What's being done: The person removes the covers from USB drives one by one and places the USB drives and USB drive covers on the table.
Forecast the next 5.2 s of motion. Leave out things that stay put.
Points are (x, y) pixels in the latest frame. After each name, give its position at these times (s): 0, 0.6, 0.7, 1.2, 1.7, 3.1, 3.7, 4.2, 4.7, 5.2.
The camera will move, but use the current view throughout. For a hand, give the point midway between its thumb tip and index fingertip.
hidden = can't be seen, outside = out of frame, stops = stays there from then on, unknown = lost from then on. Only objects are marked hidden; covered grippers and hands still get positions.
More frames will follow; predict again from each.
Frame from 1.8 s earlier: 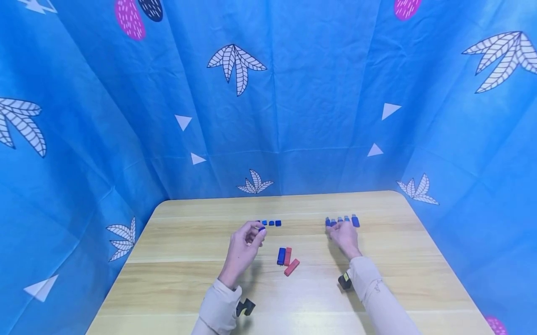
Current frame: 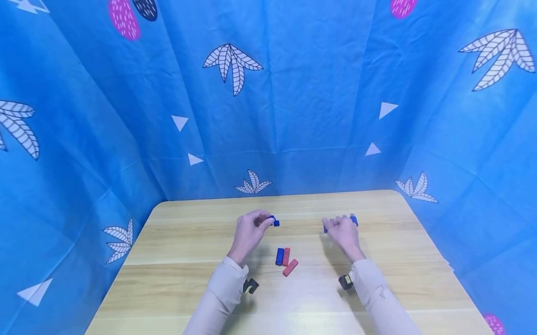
dark blue USB cover: (273, 218) (283, 216) (283, 217) (284, 223) stops
red USB drive: (289, 269) (289, 269) (289, 269) (289, 269) (289, 269) (289, 269) (289, 269) (288, 268) (290, 267) (295, 256)
red USB cover: (295, 262) (295, 262) (295, 262) (295, 262) (295, 262) (295, 262) (295, 262) (294, 262) (294, 261) (298, 247)
left hand: (270, 218) (279, 216) (280, 217) (281, 222) (280, 224) (275, 211) (256, 227) (256, 239) (264, 250) (271, 248)
right hand: (323, 226) (317, 222) (316, 223) (318, 224) (318, 226) (315, 225) (297, 239) (286, 268) (287, 271) (290, 261)

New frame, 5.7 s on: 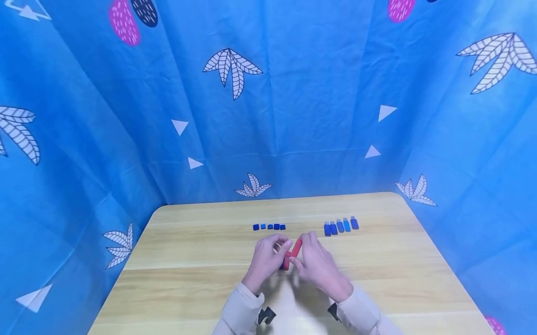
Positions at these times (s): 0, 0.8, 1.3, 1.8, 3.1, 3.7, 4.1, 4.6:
red USB drive: (295, 250) (293, 247) (291, 244) (291, 245) (304, 244) (322, 211) (321, 219) (320, 224)
red USB cover: (300, 241) (290, 238) (289, 236) (288, 236) hidden (272, 225) (273, 235) (274, 235)
left hand: (288, 243) (291, 242) (289, 240) (288, 238) (239, 207) (269, 224) (275, 234) (275, 236)
right hand: (292, 252) (288, 254) (285, 256) (284, 253) (301, 254) (319, 220) (319, 229) (318, 235)

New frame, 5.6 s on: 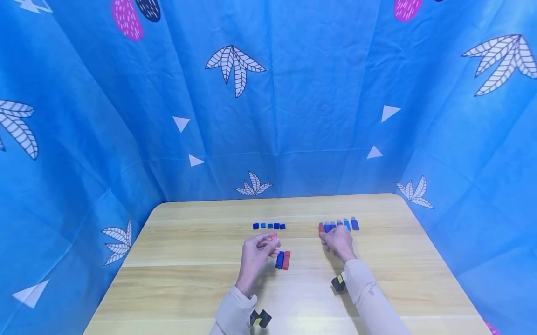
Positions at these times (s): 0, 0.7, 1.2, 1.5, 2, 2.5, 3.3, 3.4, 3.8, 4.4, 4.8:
red USB cover: (274, 236) (275, 238) (276, 240) (277, 242) (277, 237) (282, 230) (289, 222) (291, 221) (290, 223) stops
left hand: (275, 238) (275, 240) (276, 242) (278, 244) (277, 240) (281, 231) (287, 223) (289, 222) (288, 225) stops
right hand: (319, 239) (321, 239) (322, 240) (322, 240) (322, 234) (318, 232) (312, 239) (311, 242) (308, 250) stops

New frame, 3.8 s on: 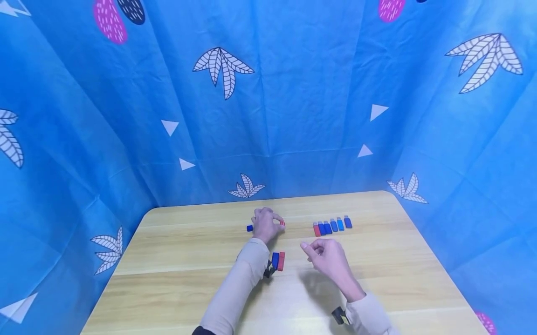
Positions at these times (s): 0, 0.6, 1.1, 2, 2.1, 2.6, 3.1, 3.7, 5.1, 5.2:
left hand: (281, 226) (283, 228) (282, 228) (267, 213) (264, 214) (255, 230) (252, 252) (255, 263) (265, 254) (266, 251)
right hand: (301, 251) (300, 254) (301, 254) (299, 251) (297, 251) (289, 251) (282, 256) (278, 262) (277, 256) (277, 253)

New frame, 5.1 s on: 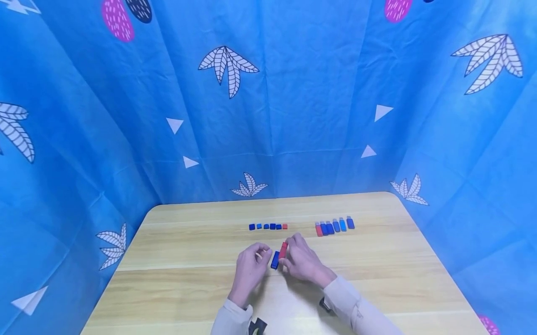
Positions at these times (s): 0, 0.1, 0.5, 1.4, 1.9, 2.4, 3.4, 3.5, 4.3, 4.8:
red USB drive: (283, 253) (282, 252) (278, 256) (282, 253) (282, 252) (298, 258) (317, 218) (316, 219) (314, 223) (314, 227)
red USB cover: (285, 245) (284, 244) (280, 245) (279, 247) hidden hidden (240, 230) (239, 231) hidden hidden
left hand: (267, 253) (268, 250) (273, 247) (279, 248) (278, 247) (218, 221) (242, 231) (241, 231) (238, 231) (236, 230)
right hand: (279, 255) (279, 252) (275, 255) (274, 264) (277, 264) (295, 270) (314, 226) (313, 227) (312, 233) (310, 236)

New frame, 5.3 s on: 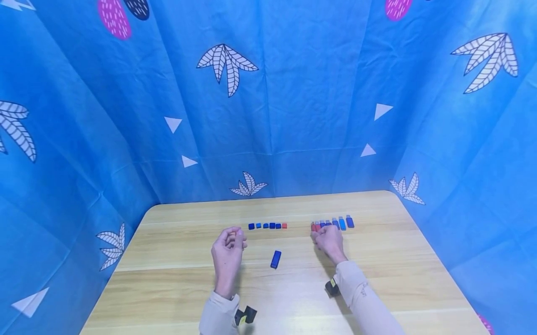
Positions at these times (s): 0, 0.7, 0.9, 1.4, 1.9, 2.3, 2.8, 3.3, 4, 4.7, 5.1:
red USB cover: hidden (240, 233) (241, 233) (244, 231) (246, 233) (251, 239) (257, 242) (266, 233) (274, 229) (286, 223) (291, 220)
left hand: (237, 231) (242, 233) (244, 233) (244, 232) (247, 234) (252, 240) (259, 243) (267, 235) (274, 230) (285, 226) (288, 222)
right hand: (309, 237) (310, 238) (310, 238) (311, 238) (311, 238) (311, 238) (312, 237) (310, 237) (310, 242) (305, 253) (302, 259)

